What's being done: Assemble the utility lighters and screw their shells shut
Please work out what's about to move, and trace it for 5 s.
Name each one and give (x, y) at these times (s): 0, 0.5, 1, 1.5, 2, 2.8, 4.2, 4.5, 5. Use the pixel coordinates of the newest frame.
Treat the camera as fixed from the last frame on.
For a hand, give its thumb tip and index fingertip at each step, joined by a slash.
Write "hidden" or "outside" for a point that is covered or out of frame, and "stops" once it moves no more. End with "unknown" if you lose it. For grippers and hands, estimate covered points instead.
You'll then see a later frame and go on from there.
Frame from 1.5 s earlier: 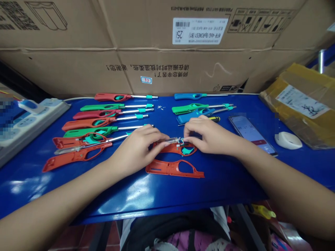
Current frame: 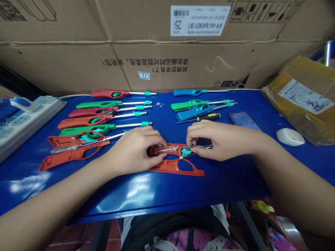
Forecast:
orange lighter shell half with inner ribs: (174, 167) (171, 158) (171, 157) (172, 156) (171, 159) (171, 162) (171, 154) (169, 154) (167, 154)
orange lighter shell half: (174, 149) (173, 140) (173, 139) (171, 131) (170, 136) (171, 134) (171, 128) stops
clear lighter gas tank: (167, 149) (166, 141) (166, 141) (164, 143) (165, 139) stops
teal plastic trigger: (186, 151) (183, 143) (183, 142) (184, 133) (181, 140) (180, 132) (182, 139) (182, 139) (188, 135)
metal lighter barrel with wires: (205, 147) hidden hidden hidden (201, 137) (202, 144) (203, 143) (206, 145) (204, 148)
small black piezo igniter: hidden hidden hidden hidden (180, 149) (180, 153) (174, 145) hidden hidden
left hand: (164, 153)/(167, 151) (165, 145)/(162, 143) (166, 145)/(163, 142) (165, 144)/(166, 139) (164, 139)/(168, 133) (163, 137)/(166, 133) (167, 162)/(168, 155) (166, 160)/(166, 153) (161, 144)/(166, 141)
right hand: (195, 151)/(195, 152) (192, 139)/(194, 143) (190, 138)/(191, 143) (192, 129)/(191, 133) (192, 139)/(190, 143) (189, 131)/(190, 134) (197, 146)/(202, 146) (199, 142)/(198, 141) (197, 138)/(199, 142)

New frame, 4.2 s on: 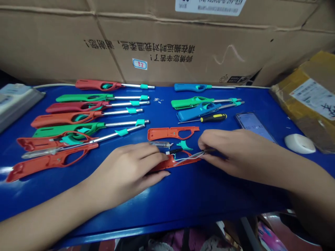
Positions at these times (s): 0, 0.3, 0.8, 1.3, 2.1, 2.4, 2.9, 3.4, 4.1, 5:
teal plastic trigger: (184, 146) (184, 146) (191, 141) stops
metal lighter barrel with wires: (208, 151) (211, 153) (208, 155) (214, 153) (208, 155) (208, 155) (213, 155) (206, 156) (206, 157) (213, 155)
left hand: (165, 173)/(167, 163) (165, 170)/(164, 160) (159, 151)/(164, 146) (166, 172)/(167, 156) (164, 166)/(170, 152) (165, 167)/(171, 153) (164, 166)/(171, 153) (164, 165)/(172, 153) (164, 166)/(172, 153) (164, 166)/(170, 155)
right hand: (201, 154)/(206, 154) (203, 149)/(202, 147) (200, 143)/(202, 147) (215, 156)/(214, 155) (211, 155)/(215, 157) (212, 156)/(217, 157) (202, 159)/(201, 153) (196, 160)/(195, 162) (199, 165)/(192, 168) (201, 157)/(199, 154)

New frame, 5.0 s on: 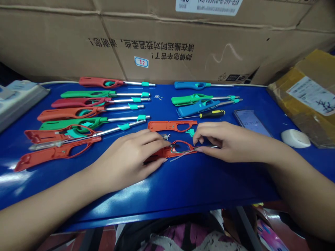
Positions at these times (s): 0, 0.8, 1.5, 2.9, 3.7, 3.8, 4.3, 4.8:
orange lighter shell half with inner ribs: (165, 152) (166, 150) (166, 154) (166, 159) (166, 162) stops
teal plastic trigger: (191, 132) (196, 136) (184, 148) (180, 150) (180, 152) (179, 152) stops
right hand: (200, 150)/(198, 147) (203, 136)/(197, 131) (185, 149)/(187, 151) (179, 149)/(181, 153) (179, 151)/(181, 154) (179, 151)/(181, 154) (178, 151)/(181, 155) (187, 155)/(184, 158)

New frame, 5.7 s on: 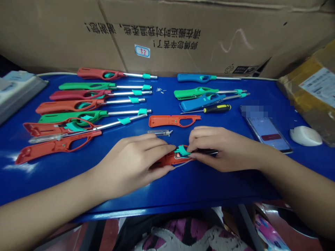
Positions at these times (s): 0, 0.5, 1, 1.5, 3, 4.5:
orange lighter shell half with inner ribs: (167, 159) (167, 153) (166, 152) (165, 151) (170, 153) (170, 153)
teal plastic trigger: (182, 151) (181, 146) (181, 144) (180, 144) (182, 147) (183, 148)
metal lighter barrel with wires: (210, 153) (209, 144) (207, 143) (205, 142) (213, 138) (213, 140)
left hand: (171, 166)/(174, 152) (171, 160)/(174, 146) (171, 158)/(174, 144) (170, 156)/(173, 143) (172, 157)/(183, 143) (171, 156)/(182, 146)
right hand: (193, 155)/(192, 159) (196, 150)/(196, 147) (195, 149)/(195, 148) (193, 147)/(193, 145) (189, 151)/(186, 148) (193, 151)/(192, 150)

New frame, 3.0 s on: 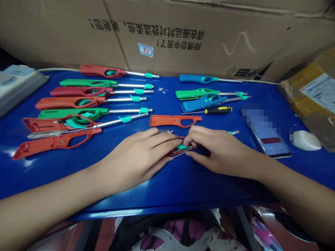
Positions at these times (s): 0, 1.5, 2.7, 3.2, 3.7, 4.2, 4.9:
orange lighter shell half with inner ribs: (171, 153) (170, 153) (168, 150) (164, 148) (169, 148) (169, 150) (167, 152)
left hand: (173, 157)/(183, 144) (172, 156)/(182, 146) (171, 155)/(180, 140) (167, 152)/(171, 140) (166, 149)/(170, 148) stops
right hand: (190, 152)/(186, 148) (193, 151)/(192, 151) (196, 151)/(192, 151) (191, 144)/(186, 142) (191, 145)/(189, 147) stops

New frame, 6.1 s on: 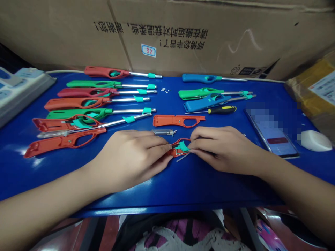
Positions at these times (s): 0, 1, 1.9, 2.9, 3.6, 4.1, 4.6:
orange lighter shell half with inner ribs: (172, 151) (172, 151) (173, 149) (173, 148) (173, 148) (167, 146) (168, 147)
metal lighter barrel with wires: hidden hidden hidden hidden hidden (216, 143) (207, 145)
left hand: (172, 157)/(173, 151) (171, 158)/(174, 149) (171, 156)/(176, 145) (172, 156)/(175, 148) (170, 157)/(177, 149) (166, 156)/(185, 144) (162, 157)/(182, 146)

